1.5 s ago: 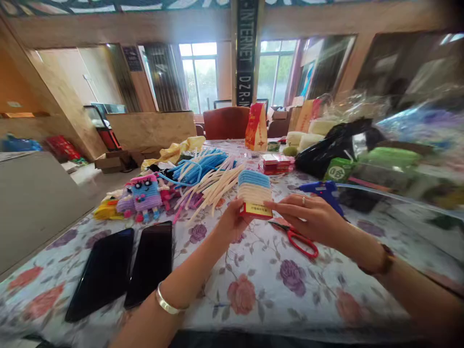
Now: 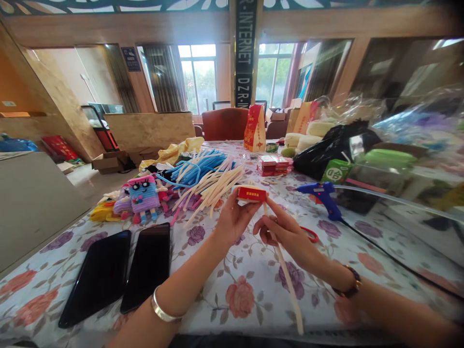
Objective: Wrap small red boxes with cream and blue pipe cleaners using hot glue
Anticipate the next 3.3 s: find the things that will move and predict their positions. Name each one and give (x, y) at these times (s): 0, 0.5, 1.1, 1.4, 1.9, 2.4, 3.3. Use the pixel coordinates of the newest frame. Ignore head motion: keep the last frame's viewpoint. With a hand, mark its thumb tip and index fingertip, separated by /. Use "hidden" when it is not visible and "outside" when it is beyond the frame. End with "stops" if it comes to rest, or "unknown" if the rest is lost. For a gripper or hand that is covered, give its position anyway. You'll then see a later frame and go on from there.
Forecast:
small red box wrapped in blue and cream pipe cleaners: (251, 193) (248, 193) (241, 193) (246, 196) (244, 199) (232, 190) (251, 193)
cream pipe cleaner: (286, 271) (282, 272) (244, 257) (258, 268) (264, 271) (239, 254) (210, 272)
left hand: (237, 188)/(251, 188) (237, 187)/(251, 189) (238, 187)/(243, 190) (247, 191)/(247, 193) (249, 194)/(250, 197) (239, 188)/(224, 185) (261, 204)/(244, 176)
right hand: (263, 216)/(260, 194) (262, 218)/(258, 199) (258, 230)/(247, 223) (261, 211)/(267, 208) (263, 208)/(259, 211) (276, 188)/(274, 187) (261, 199)/(245, 196)

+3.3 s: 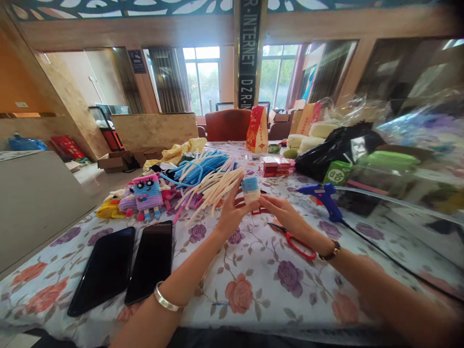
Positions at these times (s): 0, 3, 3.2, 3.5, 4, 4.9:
small red box wrapped in blue and cream pipe cleaners: (252, 192) (241, 192) (241, 193) (237, 193) stops
cream pipe cleaner: (210, 268) (264, 208) (265, 208) (261, 209) (256, 211) (256, 212)
blue hot glue gun: (324, 195) hidden hidden (291, 190) (282, 201) (281, 202)
left hand: (261, 203)/(244, 176) (242, 194)/(233, 179) (243, 195)/(234, 180) (240, 196)/(229, 182) stops

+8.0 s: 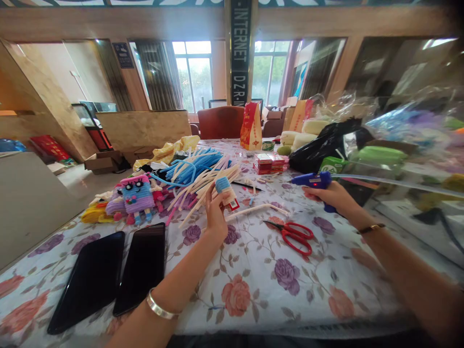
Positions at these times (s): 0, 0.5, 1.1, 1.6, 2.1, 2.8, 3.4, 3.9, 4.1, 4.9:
small red box wrapped in blue and cream pipe cleaners: (226, 192) (231, 194) (236, 195) (240, 195) (242, 195) (248, 197) stops
left hand: (228, 195)/(217, 182) (233, 195)/(225, 182) (237, 197)/(232, 188) (240, 196)/(234, 181) (243, 197)/(236, 180) (248, 199)/(241, 183) stops

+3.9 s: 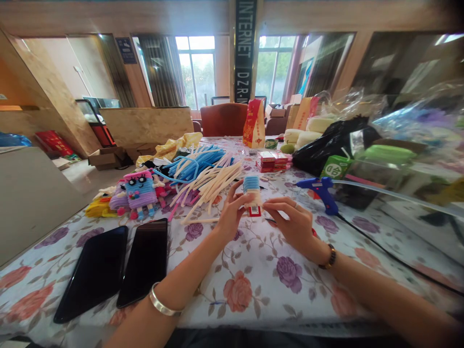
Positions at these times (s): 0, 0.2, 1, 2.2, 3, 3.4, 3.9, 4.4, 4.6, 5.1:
cream pipe cleaner: (262, 207) (262, 207) (261, 207) (262, 206) (263, 204) (206, 220) stops
left hand: (253, 196)/(247, 180) (252, 195)/(245, 179) (252, 196)/(244, 179) (254, 195)/(245, 178) (256, 193)/(246, 182) (258, 192)/(251, 176) (260, 197)/(249, 175) stops

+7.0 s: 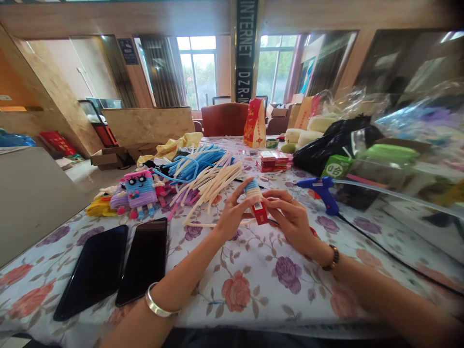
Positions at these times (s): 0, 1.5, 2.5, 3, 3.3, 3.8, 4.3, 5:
small red box wrapped in blue and cream pipe cleaners: (255, 200) (250, 197) (254, 192) (255, 189) (255, 191) (259, 192) (258, 194) (251, 189)
cream pipe cleaner: (203, 225) (202, 223) (208, 219) (212, 216) (213, 216) (215, 215) (216, 215) (250, 213)
left hand: (259, 196)/(251, 177) (255, 195)/(244, 175) (249, 187)/(242, 173) (256, 189)/(242, 179) (258, 190)/(242, 180) (257, 190)/(243, 181) (259, 193)/(242, 184) (240, 182)/(232, 180)
right hand: (269, 208)/(263, 208) (266, 209)/(252, 201) (258, 214)/(257, 188) (266, 210)/(262, 184) (266, 212)/(262, 184) (268, 213)/(264, 189) (271, 213)/(265, 193) (263, 208)/(260, 197)

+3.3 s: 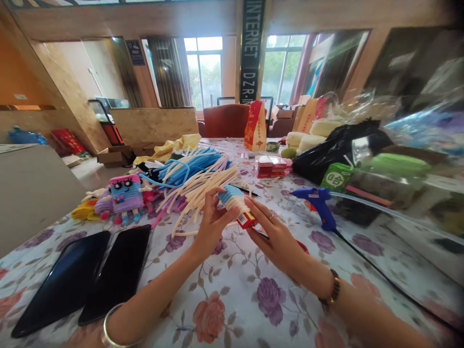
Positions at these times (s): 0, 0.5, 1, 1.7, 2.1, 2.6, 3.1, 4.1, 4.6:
small red box wrapped in blue and cream pipe cleaners: (237, 206) (241, 207) (240, 210) (234, 203) (233, 206) (233, 208) (235, 209) (240, 217) (227, 209)
cream pipe cleaner: (187, 233) (189, 233) (190, 233) (231, 230) (230, 240) (233, 255) (254, 257) (257, 199) (258, 197)
left hand: (239, 206)/(225, 193) (238, 206)/(225, 194) (239, 210)/(224, 197) (221, 195)/(215, 191) (217, 195)/(217, 190) (214, 198)/(217, 190) (219, 200)/(218, 192) (223, 205)/(225, 193) (208, 193)/(220, 188)
right hand: (250, 229)/(245, 199) (251, 231)/(245, 206) (253, 232)/(246, 210) (246, 225)/(245, 211) (237, 241)/(229, 231) (248, 222)/(245, 230) (255, 220)/(254, 223) (265, 208)/(264, 209) (266, 212)/(267, 211)

